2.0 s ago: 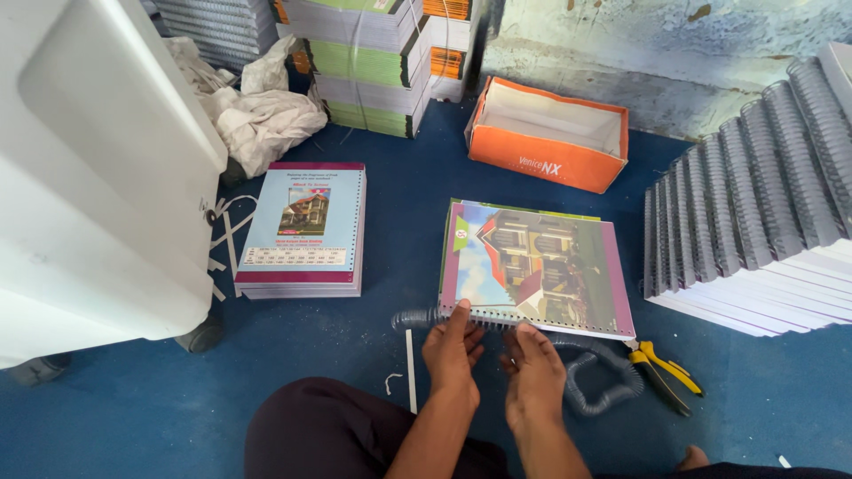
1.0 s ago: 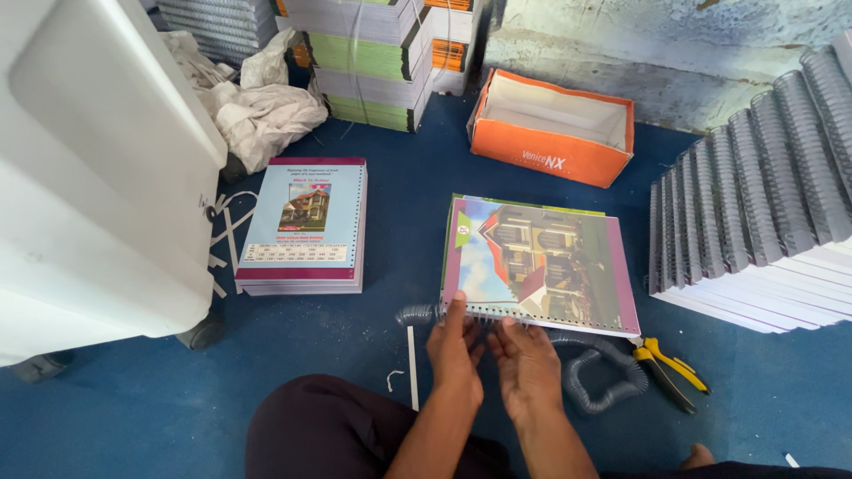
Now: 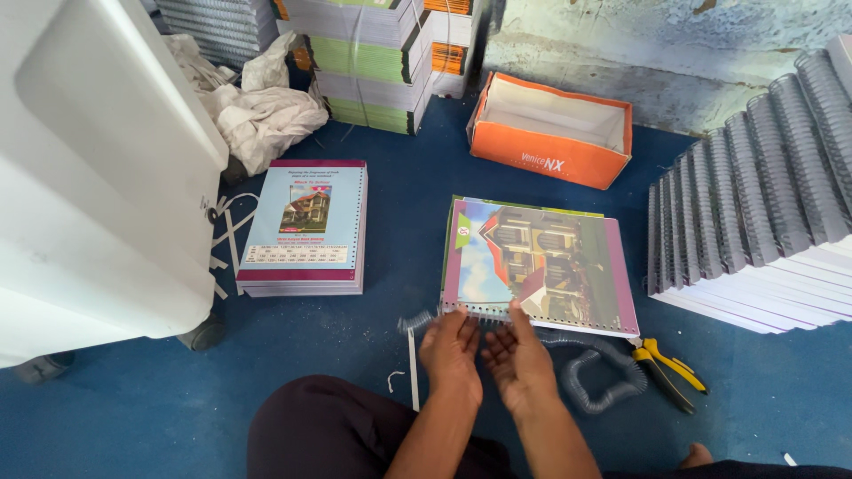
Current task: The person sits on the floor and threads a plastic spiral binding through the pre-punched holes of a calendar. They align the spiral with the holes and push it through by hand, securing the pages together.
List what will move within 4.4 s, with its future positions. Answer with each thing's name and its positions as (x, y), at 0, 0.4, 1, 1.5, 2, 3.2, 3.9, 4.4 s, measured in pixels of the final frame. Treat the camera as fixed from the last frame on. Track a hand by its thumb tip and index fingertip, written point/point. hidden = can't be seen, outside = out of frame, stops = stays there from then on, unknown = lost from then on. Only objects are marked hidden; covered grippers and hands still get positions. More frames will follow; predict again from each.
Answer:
left hand: (458, 310)/(452, 311) (463, 304)/(463, 310) (478, 314)/(478, 308) (465, 300)/(466, 318) (458, 296)/(458, 316) (454, 308)/(455, 308) (485, 310)/(473, 320) (483, 306)/(472, 324)
right hand: (516, 305)/(502, 323) (522, 333)/(521, 326) (529, 326)/(531, 326) (537, 315)/(524, 327) (527, 317)/(521, 312) (513, 306)/(504, 321) (525, 318)/(520, 328) (532, 333)/(537, 329)

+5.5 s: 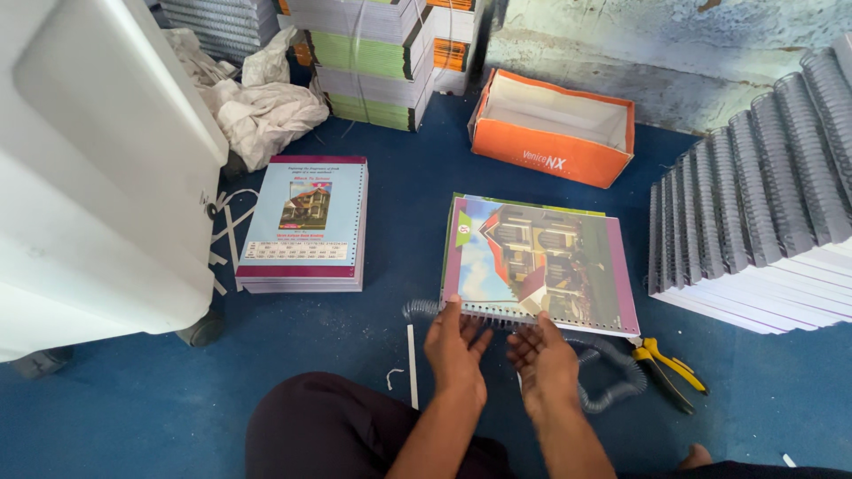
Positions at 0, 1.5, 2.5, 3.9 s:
left hand: (453, 302)/(461, 304) (453, 304)/(462, 301) (486, 302)/(480, 321) (463, 296)/(462, 315)
right hand: (545, 314)/(529, 323) (519, 316)/(518, 323) (541, 329)/(542, 329) (552, 315)/(535, 319)

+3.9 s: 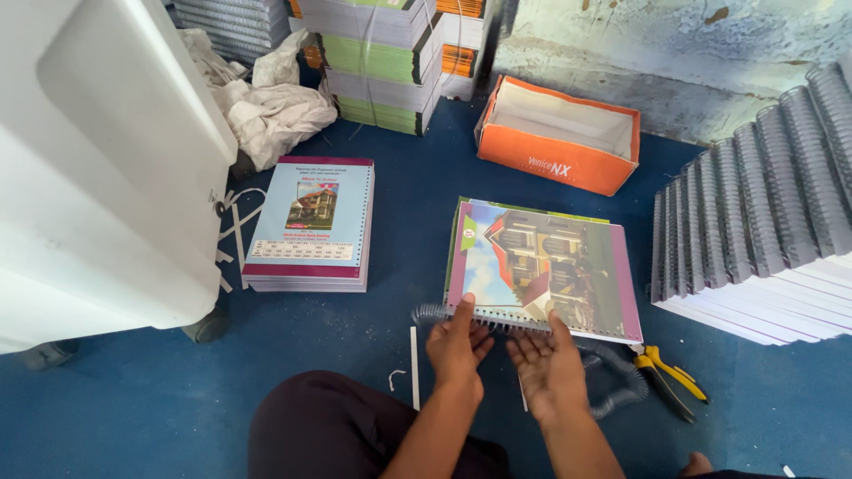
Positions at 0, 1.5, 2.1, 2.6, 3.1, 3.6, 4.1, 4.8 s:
left hand: (468, 298)/(466, 317) (470, 297)/(473, 313) (466, 301)/(466, 320) (486, 306)/(490, 315) (491, 313)/(490, 313) (479, 313)/(481, 312) (475, 307)/(473, 313) (474, 305)/(469, 310)
right hand: (555, 320)/(538, 323) (524, 328)/(526, 316) (544, 329)/(548, 339) (546, 339)/(546, 334) (560, 324)/(548, 329) (558, 324)/(541, 340) (561, 321)/(538, 333) (545, 331)/(542, 323)

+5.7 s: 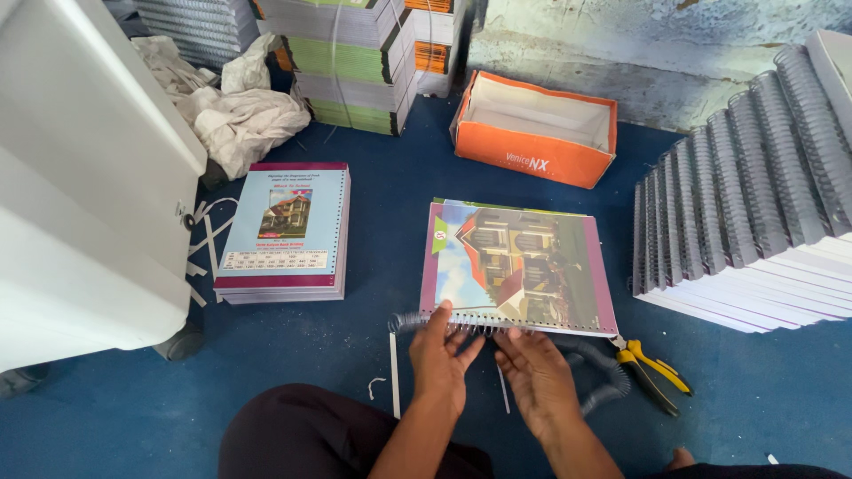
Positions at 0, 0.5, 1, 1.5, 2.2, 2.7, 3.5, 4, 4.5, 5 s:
left hand: (447, 307)/(452, 313) (449, 305)/(450, 323) (436, 307)/(436, 324) (464, 315)/(457, 323) (460, 311)/(457, 323) (458, 313)/(452, 327) (440, 308)/(439, 323) (466, 315)/(469, 321) (476, 350)/(468, 328) (443, 331)/(438, 324)
right hand: (517, 333)/(518, 330) (512, 332)/(513, 320) (507, 336)/(505, 325) (526, 332)/(527, 340) (539, 331)/(540, 339) (549, 320)/(521, 337) (540, 327)/(523, 323) (537, 324)/(520, 327) (526, 325)/(521, 338) (516, 335)/(519, 324)

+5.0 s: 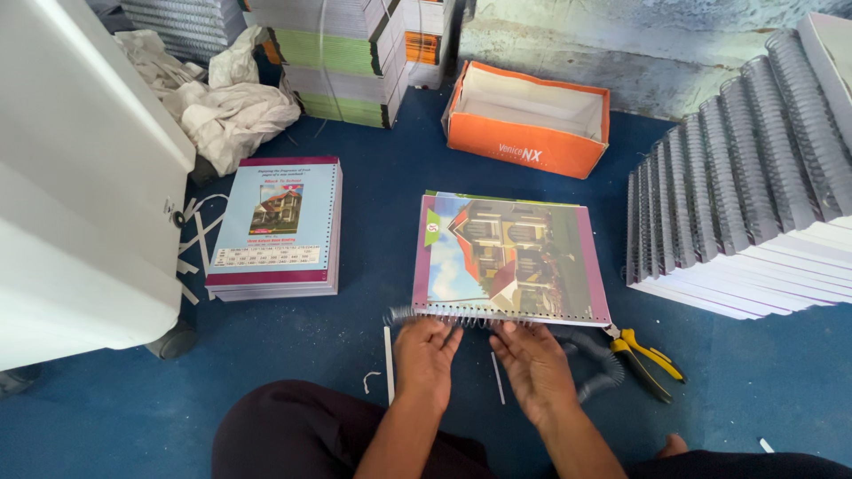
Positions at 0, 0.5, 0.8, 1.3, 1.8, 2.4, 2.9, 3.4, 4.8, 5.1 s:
left hand: (437, 323)/(433, 316) (443, 298)/(435, 309) (462, 314)/(452, 311) (460, 305)/(451, 315) (463, 314)/(458, 311) (464, 306)/(456, 321) (466, 306)/(458, 317) (456, 315)/(450, 313) (464, 315)/(462, 307) (462, 303)/(458, 318)
right hand: (511, 326)/(513, 314) (519, 321)/(513, 323) (525, 314)/(513, 328) (531, 334)/(534, 329) (540, 325)/(537, 329) (549, 324)/(533, 331) (539, 326)/(539, 332) (544, 317)/(523, 325) (519, 310)/(511, 322) (509, 325)/(511, 310)

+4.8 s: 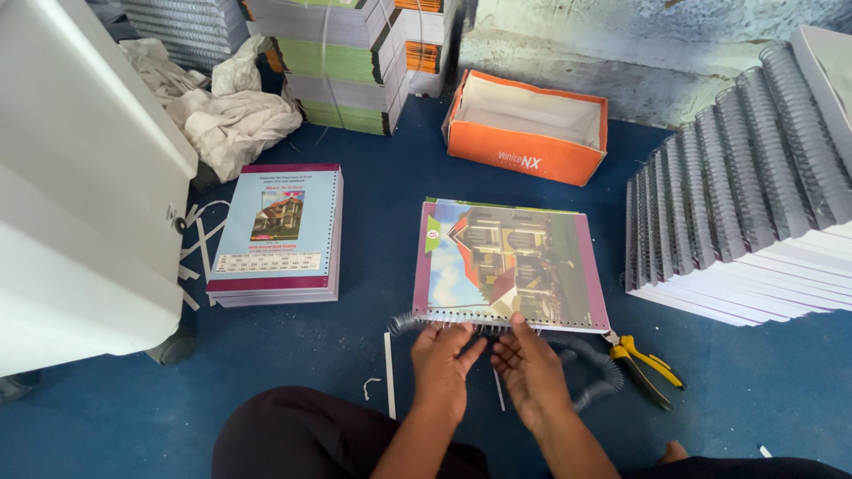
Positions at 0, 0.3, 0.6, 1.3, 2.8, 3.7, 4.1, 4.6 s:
left hand: (463, 322)/(461, 314) (461, 311)/(457, 325) (420, 313)/(426, 314) (460, 322)/(449, 316) (467, 322)/(459, 321) (475, 317)/(469, 314) (480, 314)/(474, 329) (447, 312)/(443, 321)
right hand: (518, 317)/(509, 329) (507, 332)/(509, 317) (514, 320)/(509, 333) (525, 317)/(518, 331) (546, 333)/(545, 332) (537, 324)/(530, 328) (515, 334)/(521, 318) (521, 323)/(511, 321)

